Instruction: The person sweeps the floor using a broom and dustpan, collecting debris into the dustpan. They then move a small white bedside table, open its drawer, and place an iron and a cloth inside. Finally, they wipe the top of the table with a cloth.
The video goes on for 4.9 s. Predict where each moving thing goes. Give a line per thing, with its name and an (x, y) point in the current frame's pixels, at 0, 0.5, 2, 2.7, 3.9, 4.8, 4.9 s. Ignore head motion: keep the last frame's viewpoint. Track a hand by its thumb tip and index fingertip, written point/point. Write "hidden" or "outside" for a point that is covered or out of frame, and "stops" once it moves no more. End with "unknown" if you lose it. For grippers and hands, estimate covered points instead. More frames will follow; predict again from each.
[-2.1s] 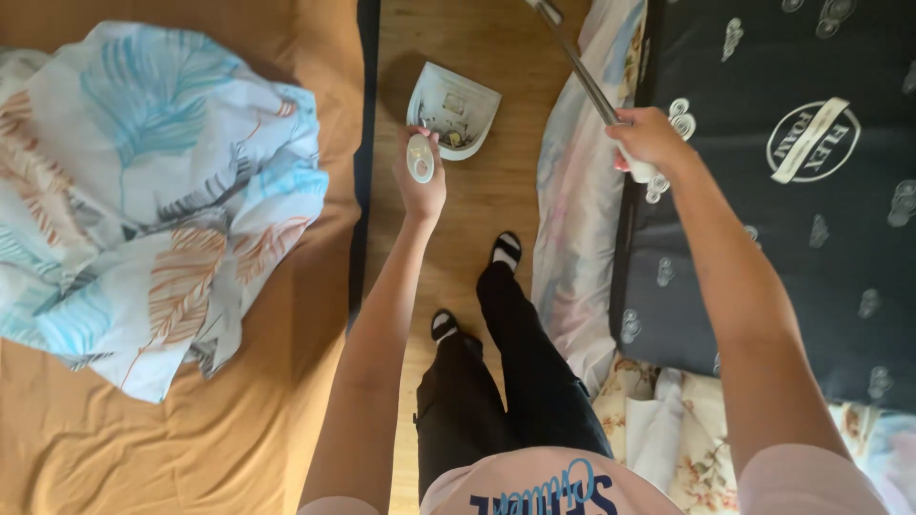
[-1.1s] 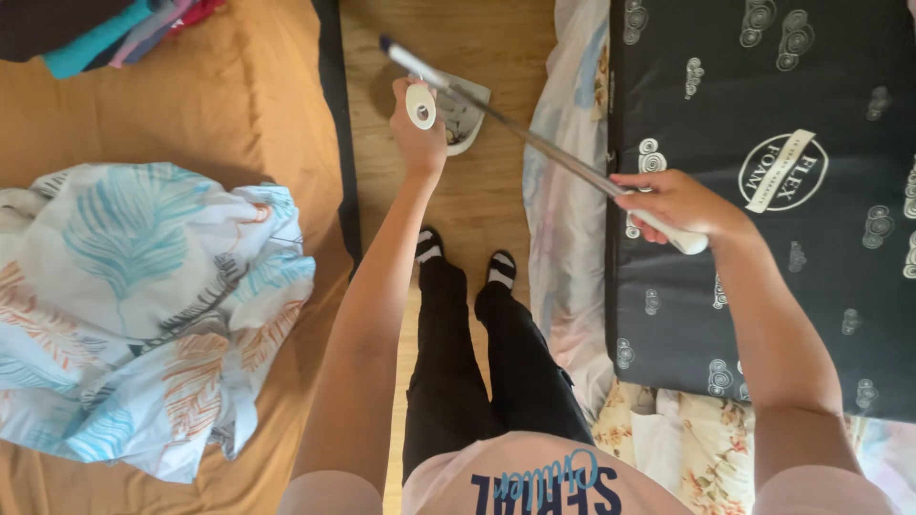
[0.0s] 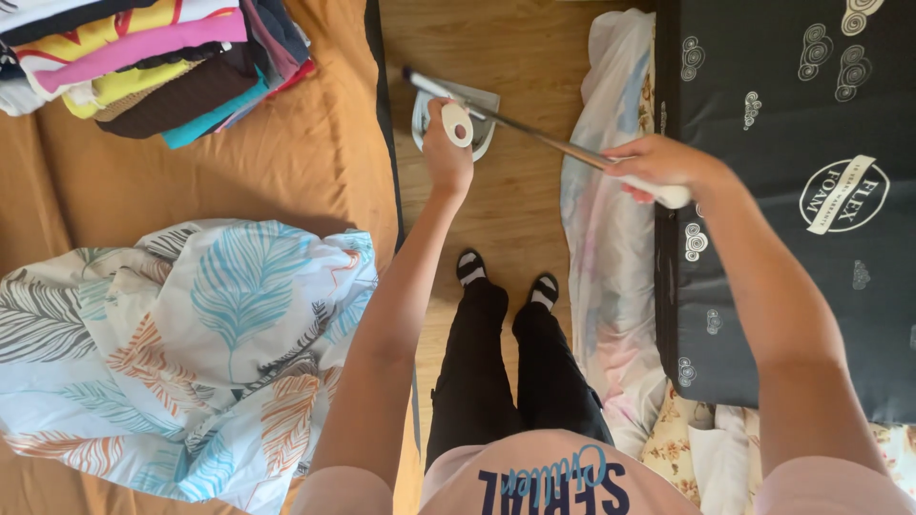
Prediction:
broom with metal handle: (532, 133) (562, 54) (512, 22) (591, 71) (549, 37) (584, 95) (580, 117)
white long-handled dustpan: (458, 122) (463, 89) (495, 90) (497, 95) (522, 64) (497, 122) (492, 127)
left hand: (464, 118)/(454, 103) (490, 103)/(480, 73) (489, 86)/(473, 85) (499, 89)/(481, 88) (516, 59)/(502, 54) (494, 141)/(488, 119) (492, 146)/(484, 120)
right hand: (613, 170)/(607, 158) (578, 103)/(584, 84) (536, 88)/(540, 77) (686, 76)/(666, 68) (613, 91)/(609, 81) (680, 127)/(660, 119) (671, 149)/(655, 141)

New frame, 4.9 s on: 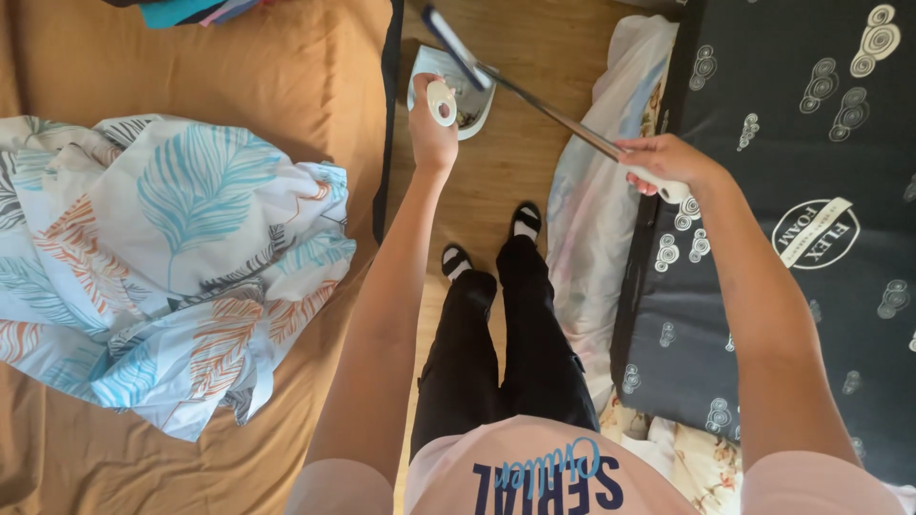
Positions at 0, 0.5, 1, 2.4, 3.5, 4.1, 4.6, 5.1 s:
broom with metal handle: (544, 109) (553, 153) (585, 134) (552, 255) (536, 300) (496, 383) (542, 368) (554, 359)
white long-handled dustpan: (451, 94) (436, 106) (442, 123) (470, 282) (423, 361) (418, 345) (432, 357) (444, 368)
left hand: (448, 115)/(442, 84) (430, 103)/(420, 87) (433, 128)/(422, 119) (451, 282)/(444, 279) (420, 356)/(410, 350) (427, 352)/(416, 340) (424, 357)/(418, 352) (436, 368)/(427, 369)
right hand: (622, 161)/(611, 151) (644, 216)/(632, 200) (639, 198)/(633, 183) (621, 304)/(608, 287) (548, 348)/(547, 337) (556, 431)/(546, 403) (608, 424)/(598, 403) (602, 409)/(591, 389)

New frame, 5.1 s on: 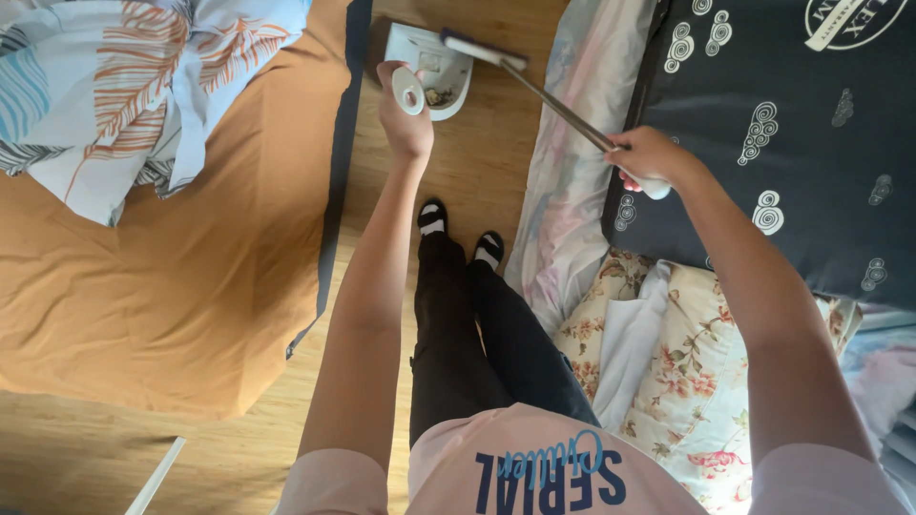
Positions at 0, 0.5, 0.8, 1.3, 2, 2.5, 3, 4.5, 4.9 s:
broom with metal handle: (560, 109) (579, 88) (566, 100) (564, 129) (542, 111) (539, 99) (564, 41) (500, 121) (407, 124)
white long-handled dustpan: (428, 74) (453, 88) (450, 93) (443, 94) (437, 94) (437, 95) (417, 100) (416, 94) (395, 107)
left hand: (419, 78)/(407, 68) (428, 107)/(418, 99) (428, 104)/(415, 96) (419, 97)/(408, 95) (427, 113)/(414, 100) (424, 116)/(412, 103) (389, 111)/(376, 105) (373, 101)/(362, 96) (343, 100)/(328, 89)
right hand: (612, 161)/(600, 148) (614, 155)/(615, 140) (613, 151)/(608, 137) (640, 178)/(629, 163) (580, 181)/(580, 170) (569, 150)/(565, 132) (577, 78)/(572, 69) (516, 160)/(519, 167) (432, 127)/(441, 131)

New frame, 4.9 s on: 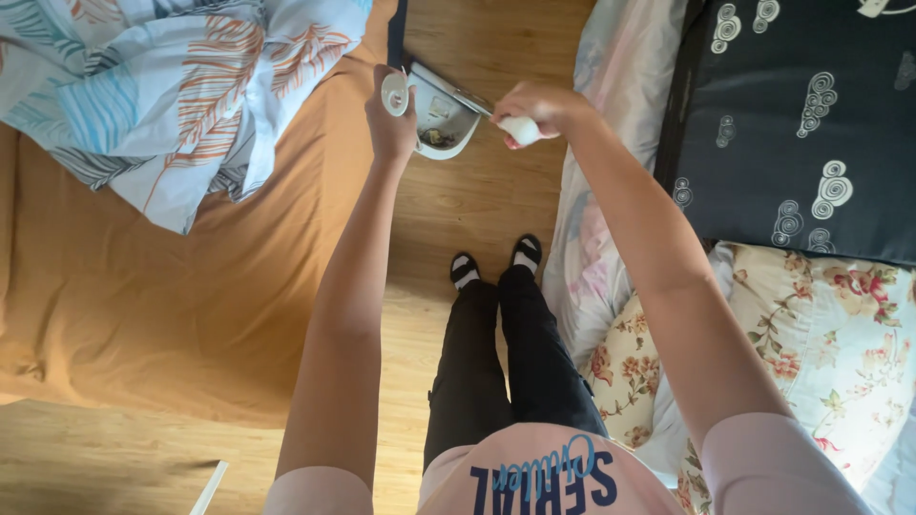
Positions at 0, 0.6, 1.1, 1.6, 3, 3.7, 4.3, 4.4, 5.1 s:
broom with metal handle: (479, 109) (422, 83) (416, 87) (419, 90) (393, 108) stops
white long-handled dustpan: (435, 114) (433, 119) (430, 119) (433, 119) (423, 58) stops
left hand: (413, 93)/(402, 81) (407, 101)/(388, 68) (404, 105)/(393, 76) (418, 100)/(413, 88) (438, 2)/(433, 44) outside outside outside outside
right hand: (494, 117)/(504, 119) (384, 44)/(387, 64) (367, 56)/(383, 79) (382, 58)/(398, 90) outside outside outside outside outside

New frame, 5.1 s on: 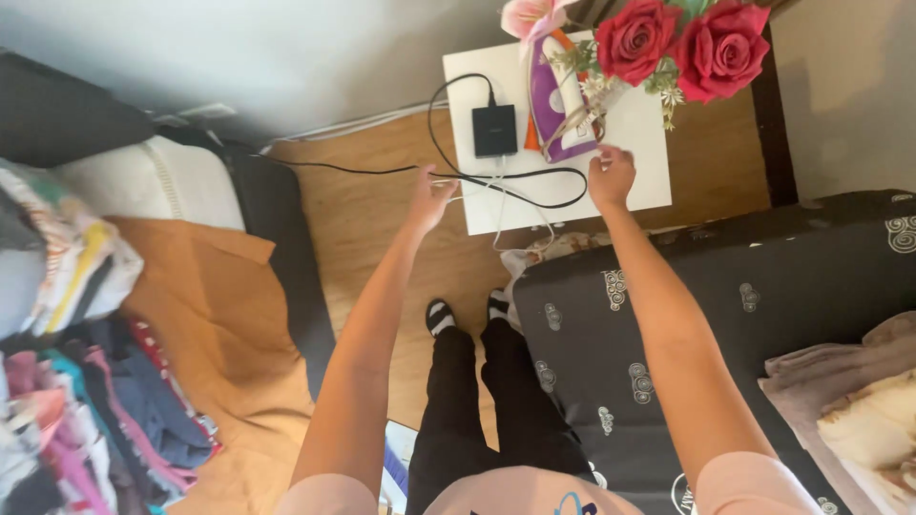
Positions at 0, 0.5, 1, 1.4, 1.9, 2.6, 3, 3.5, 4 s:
small white bedside table: (555, 136) (533, 143) (546, 140) (548, 146) (544, 146) (554, 153) (556, 159) (557, 168) (544, 177)
left hand: (460, 182)/(436, 168) (472, 158)/(433, 145) (476, 163)/(451, 158) (478, 170)/(454, 165) (469, 160)/(442, 147) (451, 78)/(437, 48) (461, 84)/(437, 57) (459, 83)/(435, 67) (444, 85)/(420, 70)
right hand: (597, 160)/(599, 148) (586, 145)/(635, 125) (592, 149)/(642, 125) (592, 156)/(644, 132) (596, 157)/(646, 137) (604, 155)/(655, 155) (592, 159)/(648, 162) (586, 164)/(638, 182) (567, 157)/(618, 176)

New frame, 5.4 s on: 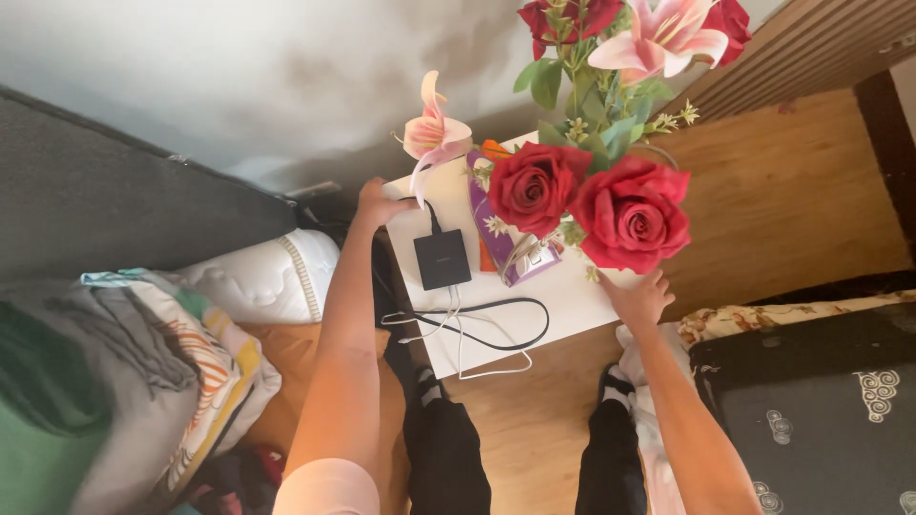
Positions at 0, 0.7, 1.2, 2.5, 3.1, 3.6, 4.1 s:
small white bedside table: (504, 257) (498, 267) (481, 266) (461, 261) (450, 253) stops
left hand: (423, 210)/(391, 191) (383, 235)/(346, 209) (434, 356)/(388, 343) (449, 374)/(388, 317) (445, 364)/(383, 309) stops
right hand: (592, 272)/(652, 270) (577, 279)/(633, 272) (565, 282)/(598, 252) (545, 332)/(554, 264) (537, 319)/(541, 249) stops

